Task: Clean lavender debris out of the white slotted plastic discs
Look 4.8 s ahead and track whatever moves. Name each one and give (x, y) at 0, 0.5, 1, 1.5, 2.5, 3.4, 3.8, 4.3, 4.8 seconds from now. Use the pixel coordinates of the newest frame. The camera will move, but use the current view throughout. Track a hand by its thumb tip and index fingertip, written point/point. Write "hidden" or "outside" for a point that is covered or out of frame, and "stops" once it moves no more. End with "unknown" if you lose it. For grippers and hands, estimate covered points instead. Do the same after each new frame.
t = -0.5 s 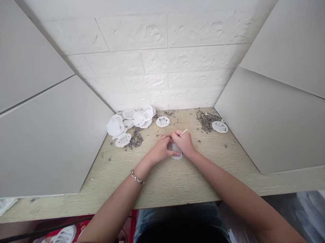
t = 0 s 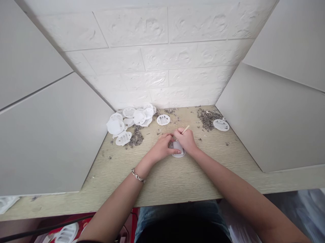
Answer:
thin wooden stick: (184, 132) (184, 131) (184, 131) (182, 129) (182, 130) (186, 131) (192, 128) (188, 142) (187, 140)
left hand: (180, 152)/(175, 144) (180, 152)/(175, 144) (181, 152)/(175, 144) (180, 152)/(174, 144) (181, 152)/(174, 145) (180, 154)/(177, 145) (177, 148)/(183, 140) (181, 155)/(183, 144) (186, 152)/(184, 140)
right hand: (176, 132)/(181, 137) (176, 132)/(181, 137) (176, 132)/(181, 137) (175, 133)/(179, 137) (174, 134)/(178, 138) (183, 122)/(181, 135) (189, 116)/(184, 115) (188, 120)/(189, 126) (190, 121)/(195, 133)

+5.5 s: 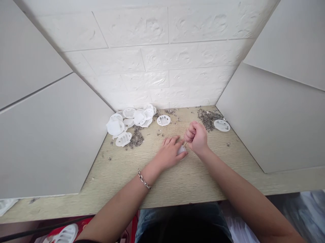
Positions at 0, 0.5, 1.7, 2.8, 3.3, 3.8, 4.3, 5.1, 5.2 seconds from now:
right hand: (190, 121)/(195, 133) (180, 129)/(184, 135) (187, 121)/(186, 130) (186, 124)/(186, 130) (186, 121)/(185, 129) (184, 122)/(182, 127) (184, 122)/(182, 127) stops

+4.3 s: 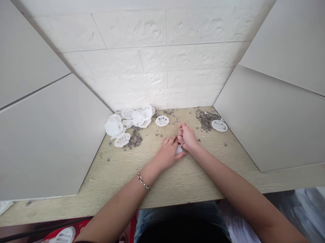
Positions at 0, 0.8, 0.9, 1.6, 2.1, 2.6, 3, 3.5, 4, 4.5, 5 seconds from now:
right hand: (183, 123)/(181, 127) (183, 124)/(183, 129) (183, 124)/(182, 129) (182, 123)/(180, 126) (184, 120)/(179, 128) (186, 120)/(183, 132) stops

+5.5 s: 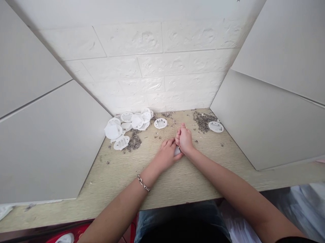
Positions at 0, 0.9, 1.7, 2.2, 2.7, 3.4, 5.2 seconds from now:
white slotted plastic disc: (177, 151) (177, 152) (177, 152) (177, 151) (177, 152) (177, 151) (170, 141)
thin wooden stick: (179, 146) (181, 148) (181, 149) (180, 149) (181, 149) (181, 149) (201, 123)
left hand: (183, 154)/(179, 144) (185, 156)/(180, 143) (184, 155)/(180, 143) (184, 154)/(180, 142) (183, 154)/(180, 143) (184, 154)/(180, 144) (167, 132)/(177, 135)
right hand: (183, 123)/(180, 134) (183, 124)/(181, 134) (181, 126)/(180, 135) (181, 126)/(181, 135) (179, 128)/(180, 136) (179, 127)/(180, 135) (190, 119)/(188, 119)

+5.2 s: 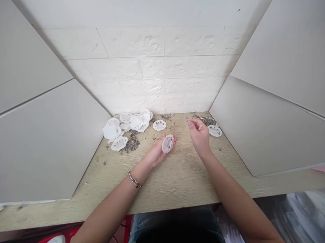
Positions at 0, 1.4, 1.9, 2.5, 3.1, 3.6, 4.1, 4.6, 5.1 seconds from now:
white slotted plastic disc: (168, 144) (163, 141) (164, 143) (171, 146) (172, 147) (173, 147) (173, 149) stops
thin wooden stick: (200, 128) hidden (183, 135) (181, 137) (181, 137) (182, 137) (180, 145) stops
left hand: (165, 134)/(175, 138) (159, 136)/(168, 138) (157, 132)/(173, 137) (178, 152)/(176, 141) stops
right hand: (189, 122)/(187, 123) (163, 143)/(164, 145) (181, 125)/(175, 137) (178, 126)/(176, 140) (176, 127)/(176, 140) (178, 127)/(177, 138) (183, 123)/(181, 133) (184, 128)/(186, 136) (181, 130)/(184, 137)

